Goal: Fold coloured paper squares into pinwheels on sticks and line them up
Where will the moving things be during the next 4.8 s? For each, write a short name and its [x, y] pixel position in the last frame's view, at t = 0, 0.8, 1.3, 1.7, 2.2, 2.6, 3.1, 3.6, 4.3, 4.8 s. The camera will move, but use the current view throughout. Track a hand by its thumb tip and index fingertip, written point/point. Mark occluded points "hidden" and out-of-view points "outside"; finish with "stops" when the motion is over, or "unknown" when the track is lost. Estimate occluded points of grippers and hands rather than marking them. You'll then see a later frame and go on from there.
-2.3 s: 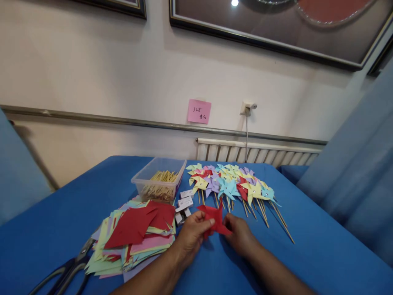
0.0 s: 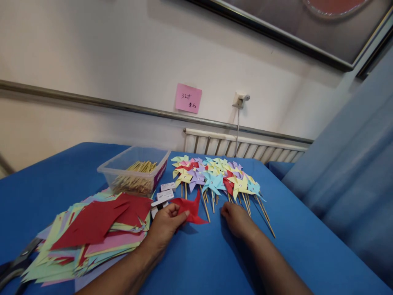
red paper pinwheel: [189, 209] [190, 210] [190, 210] [190, 210] [190, 210] [190, 210] [190, 212] [193, 215] stops
small metal pin: hidden [217, 227] [216, 227] hidden hidden hidden hidden [196, 224] stops
left hand: [191, 211]/[184, 215] [191, 212]/[184, 216] [191, 212]/[184, 215] [192, 212]/[186, 214] [192, 212]/[186, 215] [192, 212]/[184, 216] [191, 212]/[183, 218] [195, 218]/[186, 223] [197, 220]/[192, 222] [197, 222]/[190, 225]
right hand: [226, 213]/[223, 216] [223, 217]/[221, 220] [220, 230]/[218, 231] [226, 221]/[220, 223] [224, 219]/[223, 220] [224, 221]/[223, 221] [226, 219]/[223, 221] [202, 226]/[196, 227] [203, 222]/[201, 225] [203, 222]/[200, 225]

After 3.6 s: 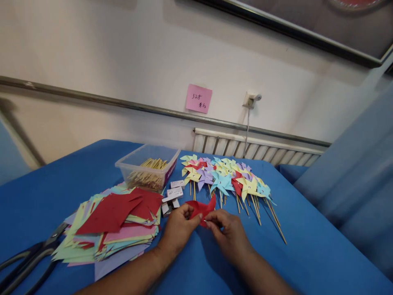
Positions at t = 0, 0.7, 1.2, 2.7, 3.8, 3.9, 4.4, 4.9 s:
red paper pinwheel: [202, 211] [203, 214] [203, 214] [205, 216] [207, 219] stops
left hand: [203, 215]/[195, 218] [206, 217]/[200, 219] [206, 219]/[199, 221] [205, 220]/[205, 219] [205, 223]/[205, 221] stops

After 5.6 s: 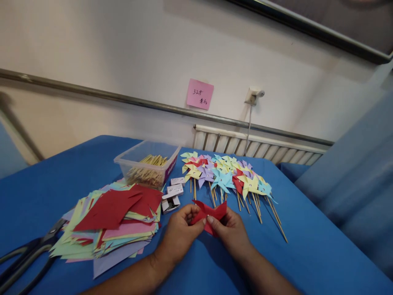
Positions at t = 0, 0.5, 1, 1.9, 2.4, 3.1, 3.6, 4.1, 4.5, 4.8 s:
red paper pinwheel: [208, 216] [210, 210] [199, 205] [199, 210] [197, 210] [207, 228] [208, 232] [209, 236] [199, 207] [197, 200]
wooden stick: hidden hidden hidden hidden hidden hidden hidden [152, 139] [206, 183] [212, 209]
left hand: [208, 219]/[204, 217] [206, 218]/[205, 213] [201, 210]/[203, 210] [204, 212]/[202, 217] [203, 212]/[202, 216] [210, 224]/[204, 231] unknown
right hand: [208, 218]/[210, 217] [217, 215]/[213, 214] [208, 223]/[199, 211] [212, 224]/[201, 213] [209, 225]/[200, 214] [151, 155]/[152, 154] unknown

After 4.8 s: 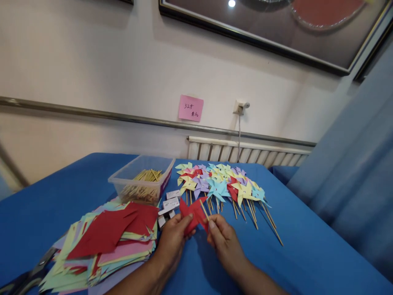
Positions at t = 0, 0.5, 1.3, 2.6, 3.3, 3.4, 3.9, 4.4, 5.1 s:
wooden stick: [209, 221] [202, 232] stops
right hand: [209, 221]/[205, 229] [201, 231]/[198, 239] [198, 234]/[198, 242] stops

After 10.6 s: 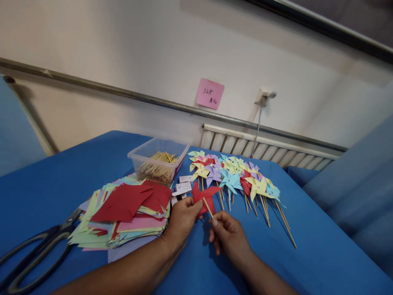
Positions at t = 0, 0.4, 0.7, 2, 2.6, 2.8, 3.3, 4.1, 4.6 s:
right hand: [211, 218]/[212, 225] [211, 218]/[211, 225] [211, 218]/[211, 225] [214, 216]/[209, 208] [212, 214]/[208, 204] [215, 213]/[209, 205] stops

